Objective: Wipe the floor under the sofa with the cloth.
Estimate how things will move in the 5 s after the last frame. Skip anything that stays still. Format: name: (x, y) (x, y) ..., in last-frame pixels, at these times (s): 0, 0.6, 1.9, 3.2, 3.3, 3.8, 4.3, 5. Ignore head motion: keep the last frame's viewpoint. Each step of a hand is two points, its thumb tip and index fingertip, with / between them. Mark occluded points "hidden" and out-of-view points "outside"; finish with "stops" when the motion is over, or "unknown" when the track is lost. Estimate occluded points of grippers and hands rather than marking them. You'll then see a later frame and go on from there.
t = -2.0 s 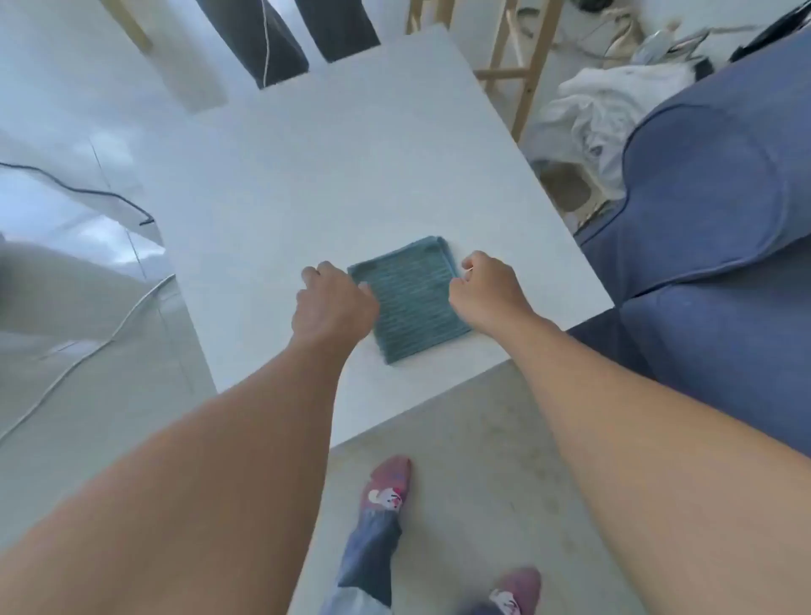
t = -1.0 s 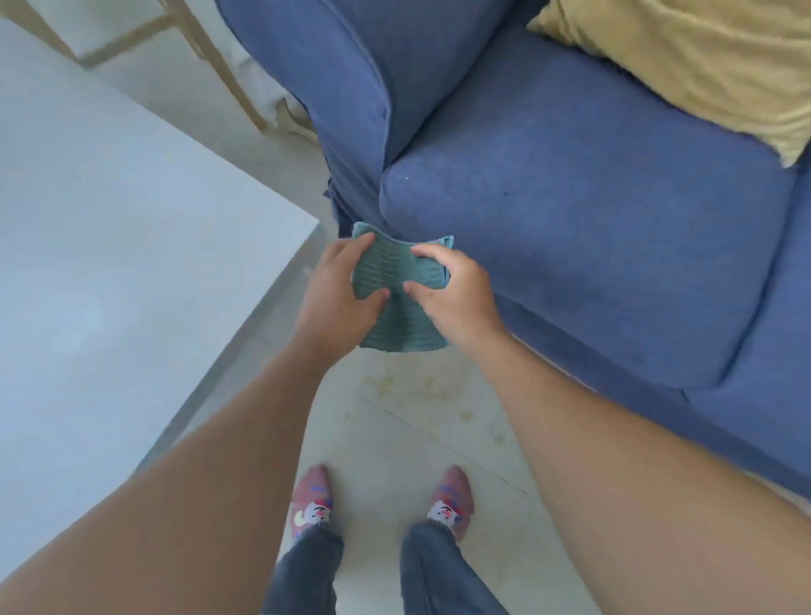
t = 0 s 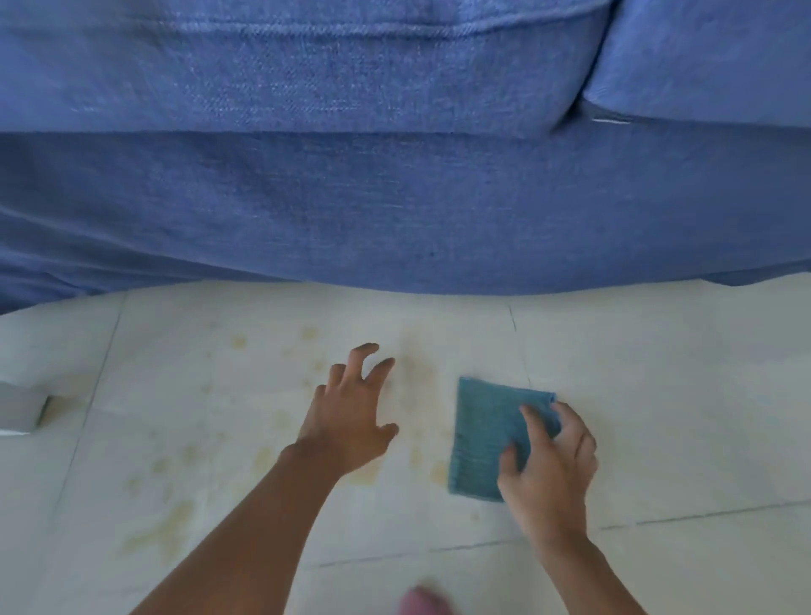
folded teal cloth: (503, 441) (494, 506) (455, 429) (449, 390) (458, 429) (441, 472) (409, 449) (392, 360)
left hand: (401, 423)/(393, 353) (340, 514)/(377, 384) (325, 486)/(329, 368) (321, 492)/(328, 373) (305, 506)/(318, 377) (285, 515)/(299, 390) (274, 514)/(279, 384) (240, 512)/(266, 387)
right hand: (509, 450)/(520, 414) (459, 520)/(465, 466) (423, 449)/(419, 402) (418, 405)/(415, 362) (419, 443)/(425, 396) (394, 484)/(411, 433) (361, 473)/(375, 423) (349, 374)/(356, 331)

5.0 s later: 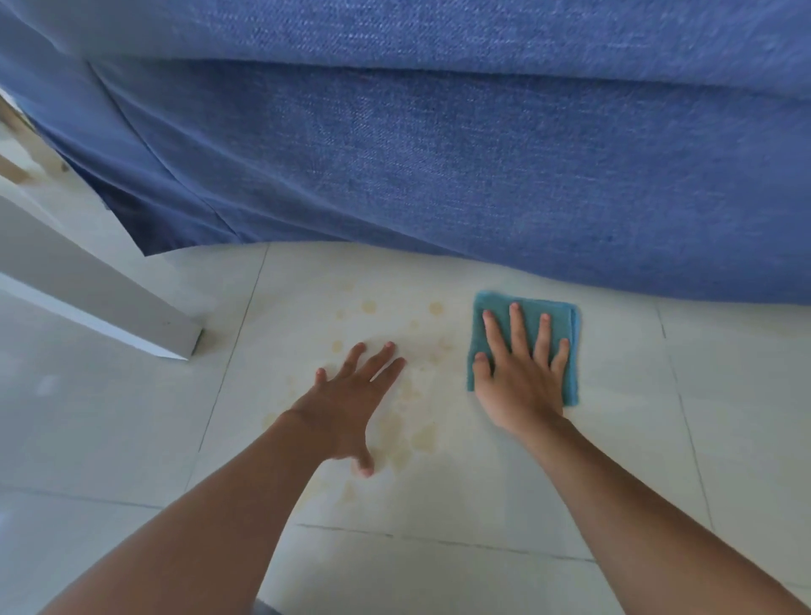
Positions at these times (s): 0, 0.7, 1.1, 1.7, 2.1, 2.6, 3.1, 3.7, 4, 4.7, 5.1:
folded teal cloth: (525, 349) (501, 333) (491, 334) (490, 341) (483, 341) (483, 321) (378, 327) (490, 291) (380, 304) (438, 410) (426, 435)
left hand: (368, 471)/(399, 354) (369, 471)/(397, 352) (369, 471)/(399, 352) (352, 447)/(396, 353) (329, 435)/(372, 338) (260, 442)/(324, 339) (260, 438)/(317, 336) (262, 438)/(319, 336) (240, 461)/(291, 353) (202, 485)/(273, 369) (200, 490)/(275, 369)
right hand: (481, 355)/(489, 313) (460, 344)/(464, 299) (454, 348)/(451, 303) (451, 356)/(448, 310) (453, 345)/(454, 310) (444, 318)/(465, 284) (340, 337)/(351, 294) (455, 280)/(477, 252) (341, 314)/(344, 278) (399, 432)/(420, 383) (385, 463)/(417, 413)

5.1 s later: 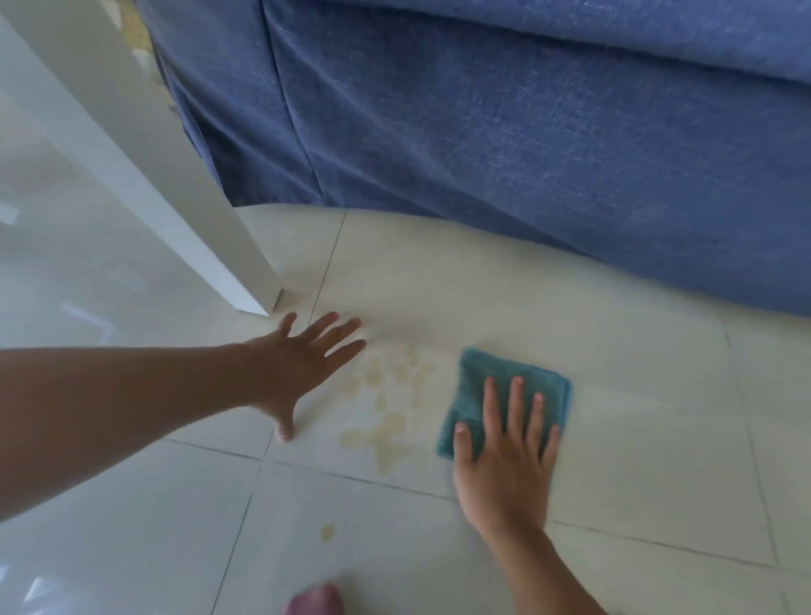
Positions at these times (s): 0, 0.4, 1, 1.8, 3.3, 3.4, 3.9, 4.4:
folded teal cloth: (504, 413) (455, 475) (388, 516) (438, 510) (491, 412) (486, 405) (459, 369) (436, 341)
left hand: (286, 445)/(359, 335) (286, 443)/(361, 331) (281, 445)/(346, 336) (300, 433)/(347, 323) (286, 447)/(316, 324) (287, 447)/(316, 323) (284, 448)/(316, 324) (281, 450)/(316, 325)
right hand: (463, 436)/(493, 392) (418, 483)/(437, 431) (349, 569)/(324, 498) (394, 556)/(389, 474) (452, 401)/(482, 362) (450, 393)/(480, 355) (422, 362)/(447, 324) (399, 336)/(412, 295)

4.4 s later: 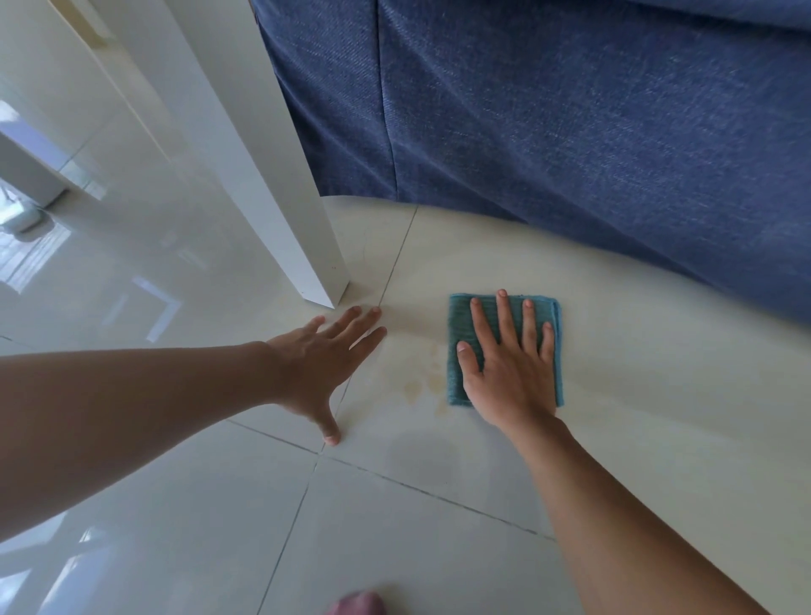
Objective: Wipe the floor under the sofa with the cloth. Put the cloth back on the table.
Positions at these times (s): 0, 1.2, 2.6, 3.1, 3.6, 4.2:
folded teal cloth: (506, 350) (458, 368) (537, 330) (430, 343) (429, 344) (451, 358)
left hand: (340, 445)/(383, 321) (342, 445)/(383, 318) (358, 439)/(379, 334) (371, 342)/(386, 295) (382, 309)/(383, 295) (422, 352)/(436, 318)
right hand: (467, 341)/(483, 298) (418, 362)/(439, 318) (499, 317)/(526, 284) (400, 345)/(397, 306) (456, 306)/(451, 300) (475, 350)/(470, 310)

